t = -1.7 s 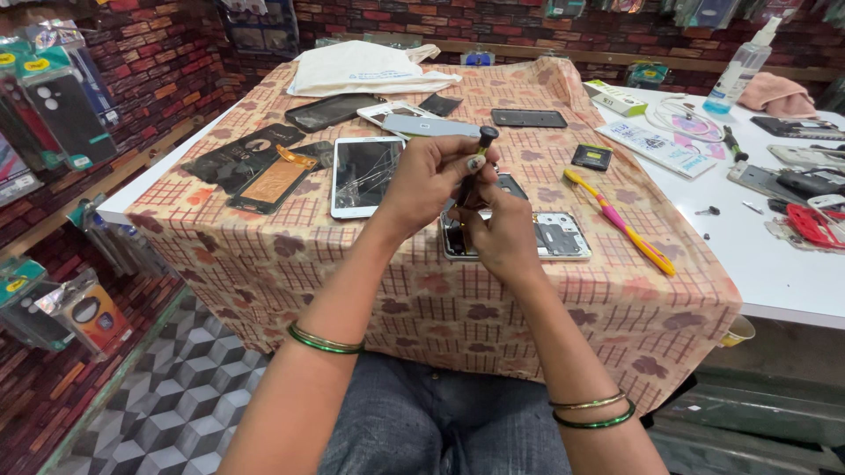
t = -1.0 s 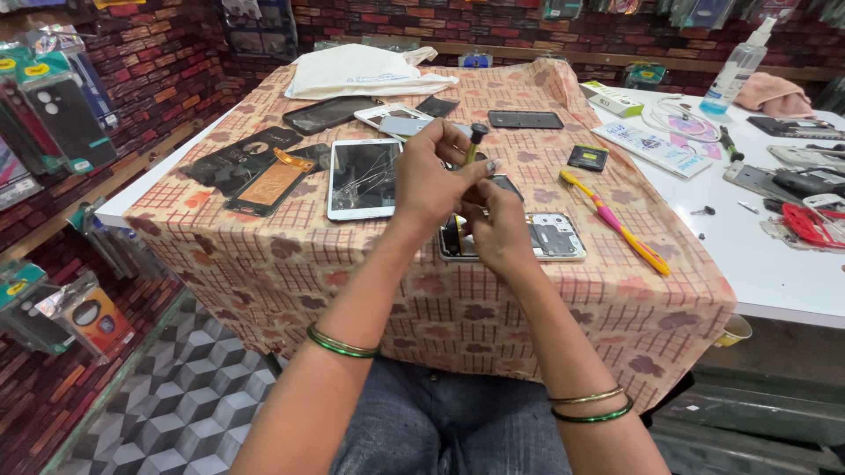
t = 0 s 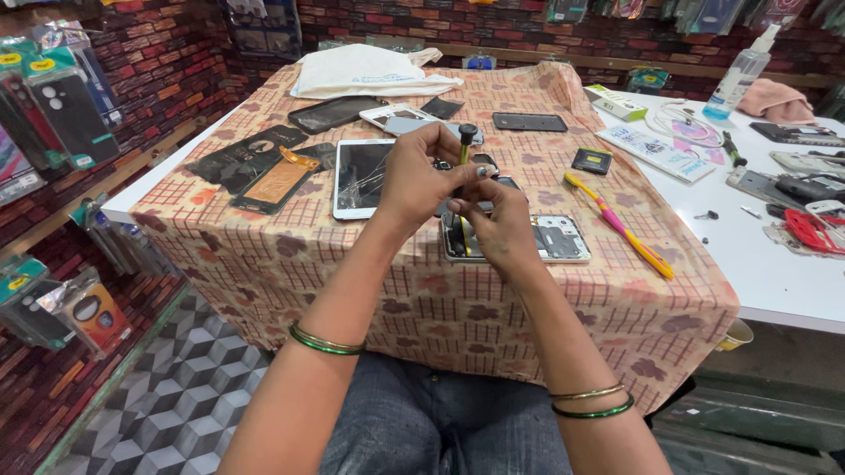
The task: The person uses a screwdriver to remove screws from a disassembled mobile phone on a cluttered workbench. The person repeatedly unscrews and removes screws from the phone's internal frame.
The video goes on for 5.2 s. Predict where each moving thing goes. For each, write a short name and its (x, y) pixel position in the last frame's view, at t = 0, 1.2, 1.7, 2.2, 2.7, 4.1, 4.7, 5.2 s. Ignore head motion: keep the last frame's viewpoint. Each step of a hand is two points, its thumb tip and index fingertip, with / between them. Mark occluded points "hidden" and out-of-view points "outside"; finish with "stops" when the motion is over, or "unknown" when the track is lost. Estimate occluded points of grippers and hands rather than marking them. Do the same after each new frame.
black and yellow-green precision screwdriver: (461, 174) (459, 173) (464, 175) (452, 174) (464, 171) (470, 175) (498, 171) (506, 170)
left hand: (480, 168)/(465, 156) (466, 169)/(481, 163) (486, 177)/(461, 171) (466, 173)/(467, 161) (477, 166)/(480, 158) (475, 180)/(464, 165) (441, 221)/(450, 213) (434, 220)/(442, 213)
right hand: (451, 205)/(457, 199) (459, 199)/(446, 197) (460, 206)/(455, 199) (460, 200)/(448, 190) (457, 203)/(461, 203) (461, 205)/(466, 193) (473, 194)/(486, 185) (479, 190)/(490, 185)

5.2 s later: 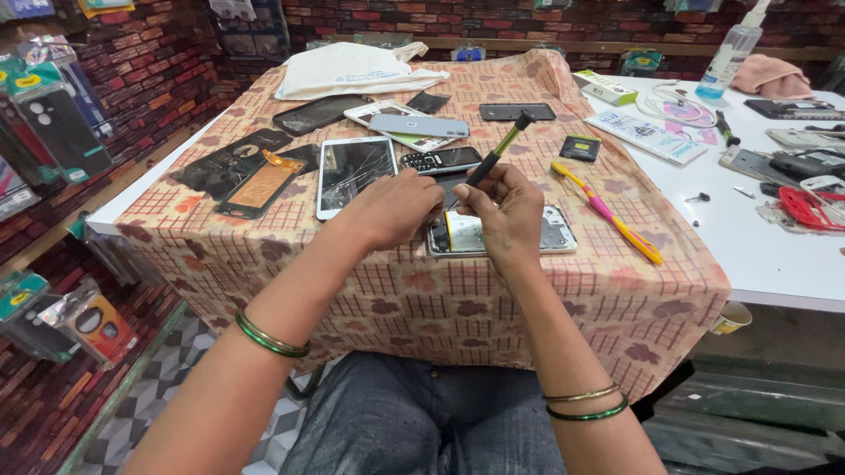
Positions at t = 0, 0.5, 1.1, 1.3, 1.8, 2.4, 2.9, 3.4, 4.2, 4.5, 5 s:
black and yellow-green precision screwdriver: (487, 164) (489, 163) (510, 161) (509, 160) (511, 161) (499, 161) (525, 152) (510, 128) (463, 163) (463, 163) (459, 157)
left hand: (419, 217)/(427, 210) (435, 221)/(423, 210) (454, 177)/(448, 161) (448, 177)/(440, 168) (443, 166)/(441, 165) (434, 180)/(436, 168) (430, 246)/(418, 197) (420, 231)/(421, 198) (458, 153)/(462, 136) (456, 155)/(462, 138) (468, 147)/(481, 137)
right hand: (461, 186)/(472, 179) (461, 186)/(472, 179) (476, 175)/(488, 171) (477, 174)/(488, 170) (480, 173)/(491, 171) (473, 178)/(477, 173) (498, 158)/(500, 159) (484, 147)/(488, 137) (459, 187)/(458, 145) (459, 187)/(456, 149) (456, 189)/(450, 171)

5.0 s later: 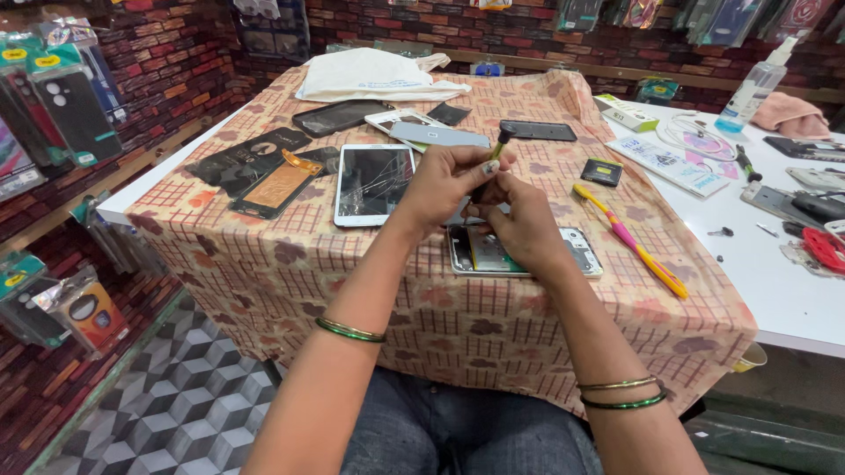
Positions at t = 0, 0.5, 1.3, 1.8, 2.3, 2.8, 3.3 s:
black and yellow-green precision screwdriver: (486, 177) (484, 179) (471, 180) (467, 179) (473, 178) (482, 180) (473, 180)
left hand: (497, 167)/(510, 158) (498, 173)/(492, 168) (487, 172)/(488, 163) (501, 162)/(479, 169) (489, 166)/(482, 156) (504, 169)/(502, 159) (487, 175)/(481, 166)
right hand: (479, 208)/(475, 189) (481, 199)/(476, 193) (465, 207)/(453, 204) (475, 204)/(463, 193) (464, 211)/(457, 209) (477, 205)/(468, 197) (472, 202)/(462, 204)

